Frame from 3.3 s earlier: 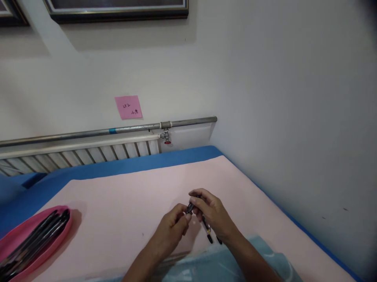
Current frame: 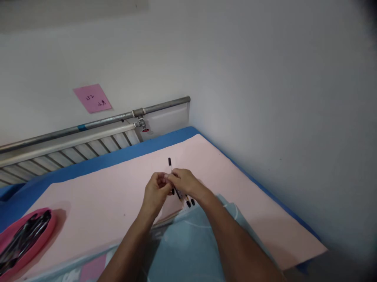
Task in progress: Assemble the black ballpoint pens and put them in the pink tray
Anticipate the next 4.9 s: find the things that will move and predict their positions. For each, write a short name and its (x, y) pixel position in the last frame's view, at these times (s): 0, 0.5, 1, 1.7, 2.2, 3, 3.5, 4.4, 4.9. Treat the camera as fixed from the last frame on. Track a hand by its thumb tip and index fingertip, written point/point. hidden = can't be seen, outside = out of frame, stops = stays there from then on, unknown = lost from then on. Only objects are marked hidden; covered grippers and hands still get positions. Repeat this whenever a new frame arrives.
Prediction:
clear pen barrel with black grip: (171, 175) (181, 162) (180, 162) (177, 164) (159, 185) (157, 187) (155, 187) (141, 185) (142, 190)
thin black ink refill: hidden (176, 191) (175, 188) (158, 187) (131, 172) (132, 173) (146, 169) hidden hidden
left hand: (171, 181)/(167, 175) (173, 188)/(172, 185) (175, 187)/(171, 185) (159, 190)/(157, 194) (136, 172)/(136, 170) (136, 172)/(137, 170) (150, 180)/(154, 174) (147, 176)/(150, 176) (151, 183)/(153, 186)
right hand: (167, 174)/(172, 181) (176, 163)/(181, 171) (175, 164)/(180, 171) (173, 167)/(178, 174) (161, 189)/(164, 193) (160, 191)/(164, 194) (154, 188)/(155, 192) (178, 202)/(174, 205) (171, 179)/(169, 182)

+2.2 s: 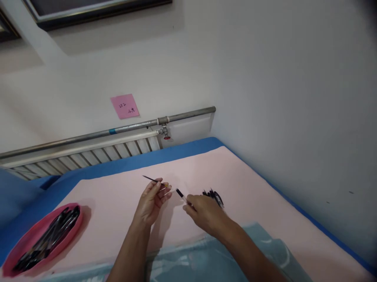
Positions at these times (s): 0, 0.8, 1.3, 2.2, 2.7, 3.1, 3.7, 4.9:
clear pen barrel with black grip: (187, 201) (185, 203) (185, 204) (171, 199) (171, 204) (163, 201) (166, 202) (170, 212)
thin black ink refill: (157, 182) (158, 183) (173, 181) hidden hidden hidden hidden hidden
small silver pen tip cone: (184, 208) (184, 208) (184, 208) (184, 208) (184, 208) (184, 208) (184, 202) (183, 196)
left hand: (162, 182)/(161, 179) (163, 183)/(163, 180) (179, 194)/(180, 187) (174, 189)/(176, 188) (178, 197)/(178, 200) (170, 192)/(169, 196) (174, 195)/(172, 200) (179, 202)/(180, 208)
right hand: (187, 205)/(190, 210) (185, 206)/(189, 211) (180, 203)/(181, 208) (205, 224)/(200, 226) (199, 196)/(196, 198) (189, 203)/(186, 205) (188, 200)/(184, 201) (189, 193)/(187, 187)

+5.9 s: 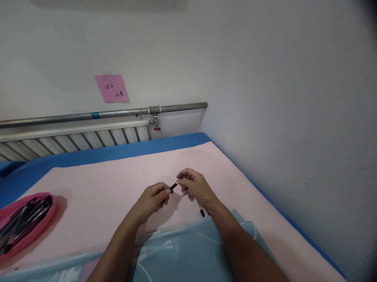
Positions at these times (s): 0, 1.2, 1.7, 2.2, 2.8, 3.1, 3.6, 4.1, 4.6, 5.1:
clear pen barrel with black grip: (164, 195) (166, 192) (167, 192) (166, 191) (166, 191) (166, 191) (168, 190) (165, 187) (167, 188) (170, 190)
small silver pen tip cone: (178, 183) (177, 182) (177, 181) (177, 180) (177, 179) (177, 179) (178, 178) (174, 176) (176, 177) (179, 179)
clear pen cap with black clip: hidden hidden hidden hidden hidden hidden hidden hidden (184, 191) (188, 170)
left hand: (172, 190)/(170, 196) (173, 186)/(173, 191) (174, 186)/(173, 192) (172, 185)/(173, 191) (173, 185)/(174, 190) (173, 185)/(174, 190) (173, 186)/(174, 192) (169, 185)/(169, 191) (170, 186)/(170, 193) (172, 188)/(173, 194)
right hand: (178, 180)/(179, 177) (176, 176)/(178, 183) (177, 175)/(180, 182) (176, 177)/(176, 181) (178, 175)/(176, 180) (178, 175)/(175, 178) (179, 175)/(178, 179) (189, 184)/(188, 188) (186, 193)/(183, 195) (192, 169)/(192, 165)

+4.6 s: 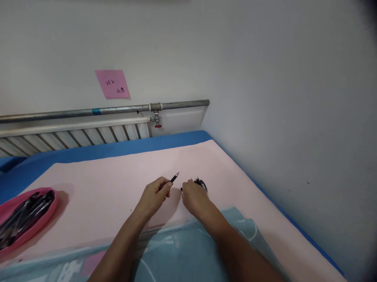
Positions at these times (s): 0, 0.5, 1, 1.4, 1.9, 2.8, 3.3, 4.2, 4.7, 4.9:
clear pen barrel with black grip: (167, 185) (170, 187) (171, 187) (171, 185) (171, 185) (6, 211) hidden hidden hidden hidden
clear pen cap with black clip: (185, 188) (189, 168) (182, 172) (177, 178) (177, 179) hidden hidden hidden hidden hidden
left hand: (171, 183)/(170, 190) (172, 185)/(173, 191) (173, 185)/(173, 192) (175, 184)/(176, 185) (173, 185)/(173, 192) (30, 208)/(25, 214) unknown
right hand: (186, 191)/(183, 192) (193, 166)/(193, 163) (185, 170)/(185, 167) (179, 177)/(180, 176) (179, 178)/(181, 178) (171, 183)/(170, 184) (168, 188)/(168, 192) (214, 161)/(211, 161) (212, 164)/(207, 164) (210, 165)/(205, 165)

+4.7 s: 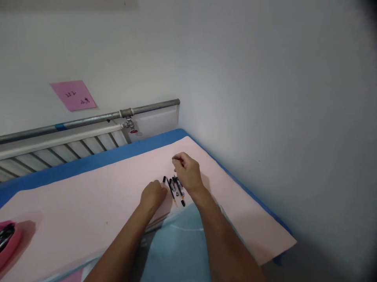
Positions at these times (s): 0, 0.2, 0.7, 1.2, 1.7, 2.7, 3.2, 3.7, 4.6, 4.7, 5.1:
clear pen barrel with black grip: (166, 186) (166, 186) (153, 198) (126, 192) (104, 183) (115, 185) (114, 184) (101, 184) stops
thin black ink refill: (171, 190) (172, 192) (156, 192) (142, 197) (158, 172) (162, 164) (157, 171) hidden hidden hidden hidden
left hand: (163, 187)/(160, 189) (168, 185)/(161, 187) (160, 190)/(155, 195) (141, 188)/(139, 194) (138, 188)/(141, 190) (145, 194)/(150, 193) (144, 194)/(150, 192) (139, 190)/(144, 187) stops
right hand: (176, 160)/(172, 161) (174, 161)/(170, 162) (174, 162)/(170, 164) (149, 181)/(148, 185) (157, 168)/(157, 171) (164, 160)/(164, 162) (156, 170)/(156, 173) (180, 189)/(178, 194) (174, 194)/(172, 196) (172, 195)/(171, 197) (178, 186)/(177, 190)

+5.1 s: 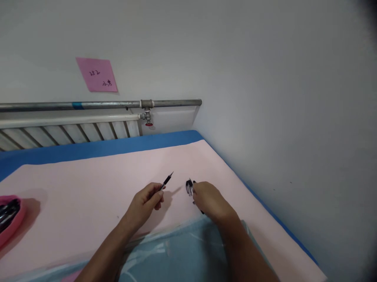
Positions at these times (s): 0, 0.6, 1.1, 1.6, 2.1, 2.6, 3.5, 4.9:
clear pen barrel with black grip: (161, 189) (162, 189) (162, 191) (166, 193) (166, 196) (165, 196) (165, 195) (164, 193)
small silver pen tip cone: hidden hidden (185, 172) (179, 175) (177, 177) (175, 179) (173, 183) (173, 179)
left hand: (162, 191)/(166, 189) (163, 191)/(166, 190) (165, 190)/(168, 189) (168, 191)/(171, 190) (169, 189)/(175, 191) stops
right hand: (199, 193)/(195, 196) (188, 203)/(183, 204) (186, 173)/(182, 172) (182, 173)/(180, 171) (178, 175)/(178, 171) (175, 179)/(176, 176) (173, 177)/(172, 181) (173, 178)/(169, 180)

